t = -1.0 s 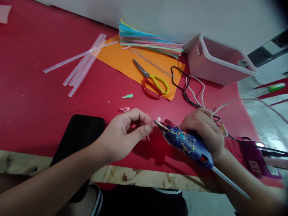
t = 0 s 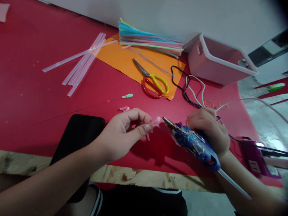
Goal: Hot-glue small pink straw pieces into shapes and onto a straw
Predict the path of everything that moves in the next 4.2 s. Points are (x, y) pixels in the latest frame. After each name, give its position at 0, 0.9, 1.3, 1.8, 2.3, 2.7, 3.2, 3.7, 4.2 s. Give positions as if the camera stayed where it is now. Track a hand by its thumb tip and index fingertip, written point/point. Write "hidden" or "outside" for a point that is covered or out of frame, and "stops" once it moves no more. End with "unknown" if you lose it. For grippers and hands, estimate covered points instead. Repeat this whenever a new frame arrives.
blue hot glue gun: (194, 144) (188, 140) (190, 136) (185, 143) (185, 143) (185, 142) (188, 140) (192, 140) (190, 144)
left hand: (154, 126)/(149, 128) (155, 127)/(149, 128) (155, 127)/(147, 128) (153, 127)/(147, 127) (153, 128)/(148, 127) (151, 126)/(149, 126) (149, 124)/(149, 126) (150, 123)/(147, 126) (153, 128)/(149, 128)
right hand: (186, 128)/(184, 132) (182, 126)/(182, 130) (185, 124)/(186, 127) (180, 128)/(179, 131) (180, 126)/(180, 130) (180, 127)/(181, 131) (181, 126)/(181, 130) (184, 125)/(183, 130) (183, 127)/(182, 131)

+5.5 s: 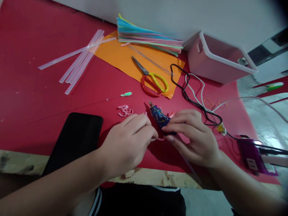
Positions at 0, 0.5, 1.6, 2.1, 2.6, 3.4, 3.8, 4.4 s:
blue hot glue gun: (161, 119) (161, 119) (164, 122) (178, 133) (175, 133) stops
curled pink straw piece: (161, 139) (161, 138) (152, 118) (145, 107) (148, 110) stops
left hand: (148, 134)/(154, 139) (157, 137)/(156, 139) (149, 124)/(147, 130) (142, 111)/(142, 119) (145, 115)/(142, 124) (146, 117)/(144, 125) stops
right hand: (167, 135)/(164, 131) (170, 135)/(165, 138) (180, 125)/(168, 113) (176, 128)/(172, 124) (174, 127)/(170, 126) (175, 126)/(170, 125) (174, 128)/(169, 125) (174, 125)/(170, 124)

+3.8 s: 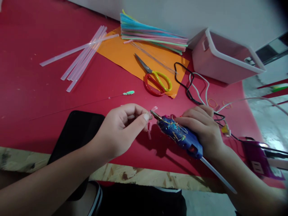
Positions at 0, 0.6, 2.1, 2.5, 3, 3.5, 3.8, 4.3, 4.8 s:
blue hot glue gun: (179, 134) (179, 134) (181, 135) (181, 133) (181, 133) (180, 135) (180, 135) (185, 130) (170, 119)
curled pink straw piece: (153, 110) (153, 110) (153, 111) (153, 112) (152, 112) (153, 111) (155, 113) (154, 113) (163, 128)
left hand: (149, 117)/(148, 126) (149, 117)/(148, 125) (149, 118)/(148, 126) (150, 119)/(147, 127) (149, 118)/(146, 126) (146, 119)/(146, 125) (149, 121)/(149, 127) (148, 121)/(148, 127) (151, 133)/(151, 142)
right hand: (178, 128)/(173, 125) (178, 126)/(174, 124) (179, 124)/(175, 125) (181, 122)/(175, 123) (181, 122)/(176, 123) (178, 125)/(174, 125) (179, 124)/(174, 125) (185, 121)/(179, 121) (193, 120)/(175, 113)

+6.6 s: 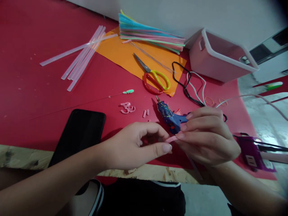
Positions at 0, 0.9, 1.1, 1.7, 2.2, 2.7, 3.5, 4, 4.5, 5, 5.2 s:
blue hot glue gun: (169, 116) (168, 117) (170, 113) (176, 109) (188, 124) (184, 130) (181, 132) (181, 131) (183, 131) (185, 128) (186, 134)
curled pink straw piece: (171, 139) (130, 108) hidden hidden hidden hidden hidden hidden hidden hidden hidden
left hand: (168, 146)/(168, 148) (130, 109)/(129, 109) (136, 113)/(137, 115) (141, 112)/(139, 114) (154, 114)/(147, 114) (149, 112)/(139, 110) (148, 113)/(130, 113) (149, 113)/(129, 114) (150, 114)/(130, 115) (152, 116)/(130, 116) (151, 117)/(130, 116)
right hand: (175, 135)/(178, 138) (184, 124)/(171, 113) (184, 120)/(174, 111) (179, 116)/(179, 107) (175, 128)/(182, 119) (175, 130)/(173, 123) (175, 135)/(170, 124) (175, 135)/(171, 124) (176, 130)/(172, 124) (175, 129)/(173, 122) (177, 130)/(173, 126)

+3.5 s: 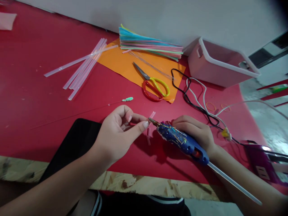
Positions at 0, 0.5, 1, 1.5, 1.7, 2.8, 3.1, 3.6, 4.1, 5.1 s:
blue hot glue gun: (181, 142) (182, 141) (184, 141) (186, 138) (187, 145) (185, 145) (185, 144) (187, 144) (187, 144) (189, 147)
short pink straw piece: (152, 116) (152, 117) (153, 118) (153, 121) (154, 120) (155, 121) stops
left hand: (147, 122)/(128, 123) (148, 122)/(128, 124) (149, 123)/(128, 125) (151, 126)/(129, 126) (150, 126)/(128, 126) (150, 128)/(129, 127) (151, 128)/(130, 127) (150, 130)/(130, 127) (149, 129)/(129, 127) (151, 131)/(128, 127)
right hand: (176, 145)/(170, 133) (176, 145)/(171, 133) (176, 140)/(172, 133) (176, 138)/(173, 131) (178, 140)/(173, 135) (177, 141)/(173, 135) (178, 139)/(173, 134) stops

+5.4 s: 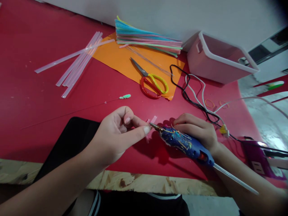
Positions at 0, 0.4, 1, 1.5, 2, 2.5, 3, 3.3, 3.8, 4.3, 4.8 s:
blue hot glue gun: (186, 145) (186, 142) (187, 141) (195, 138) (187, 140) (187, 140) (188, 142) (184, 141) (186, 144) (184, 141) (189, 142)
right hand: (176, 137)/(171, 135) (178, 137)/(172, 133) (178, 135)/(173, 132) (180, 132)/(177, 130) (179, 134)/(173, 131) (179, 134)/(173, 131) (178, 134)/(173, 131) (177, 137)/(171, 132) (177, 136)/(172, 133) (176, 138)/(171, 133) (178, 134)/(173, 131)

